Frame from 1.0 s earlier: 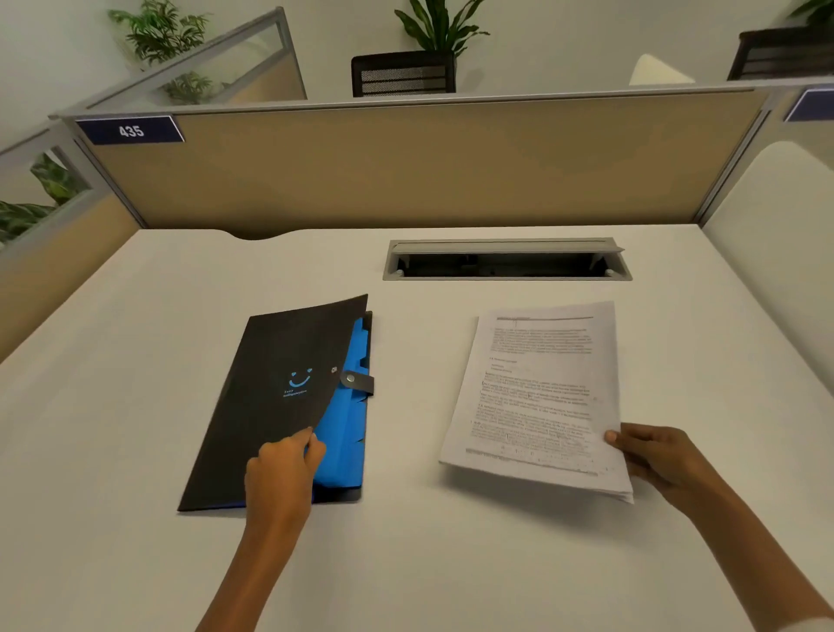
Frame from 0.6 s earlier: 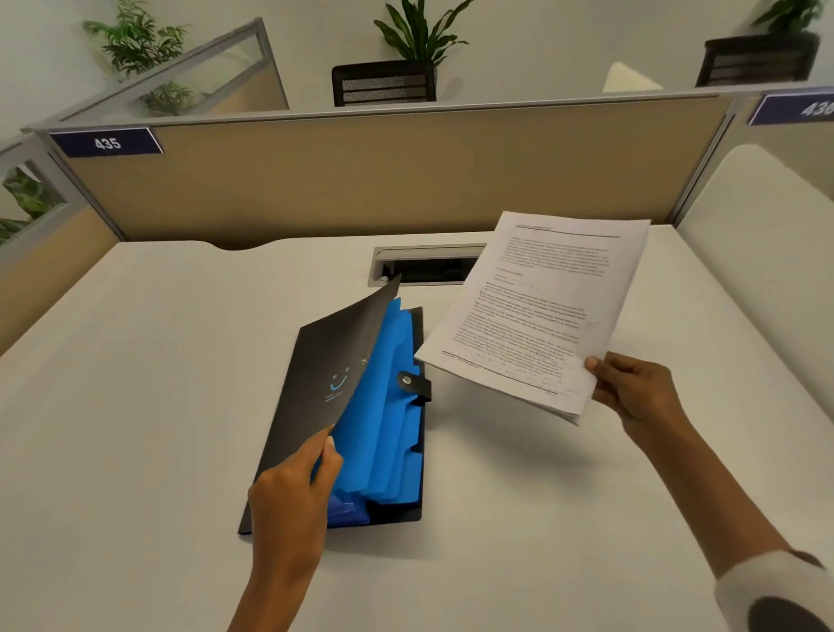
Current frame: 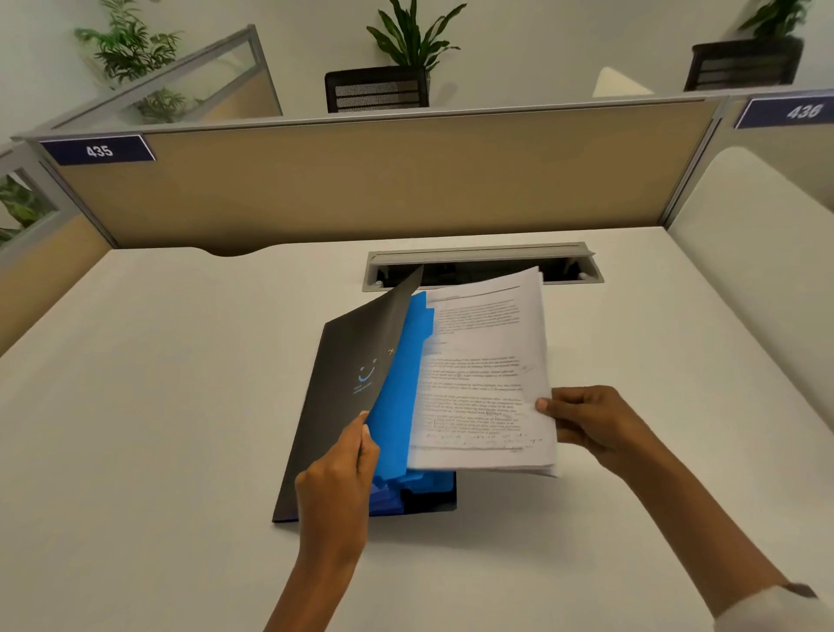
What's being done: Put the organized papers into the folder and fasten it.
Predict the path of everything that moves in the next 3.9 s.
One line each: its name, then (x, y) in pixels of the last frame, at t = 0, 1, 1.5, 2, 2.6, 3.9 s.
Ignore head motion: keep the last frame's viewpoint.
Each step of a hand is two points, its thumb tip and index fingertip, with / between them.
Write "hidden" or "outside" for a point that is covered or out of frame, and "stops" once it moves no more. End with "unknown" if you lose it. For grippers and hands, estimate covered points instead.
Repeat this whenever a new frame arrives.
black folder with blue dividers: (358, 407) (437, 417) (442, 420) (439, 422) (439, 421) (295, 320)
left hand: (375, 420)/(378, 423) (513, 521)/(496, 457) (475, 521)/(458, 448) (444, 529)/(434, 467) (384, 477)/(353, 446) (225, 368)/(236, 362)
right hand: (535, 405)/(528, 402) (523, 413)/(527, 400) (508, 410)/(499, 401) (510, 471)/(503, 423) (528, 430)/(541, 421) (350, 328)/(358, 328)

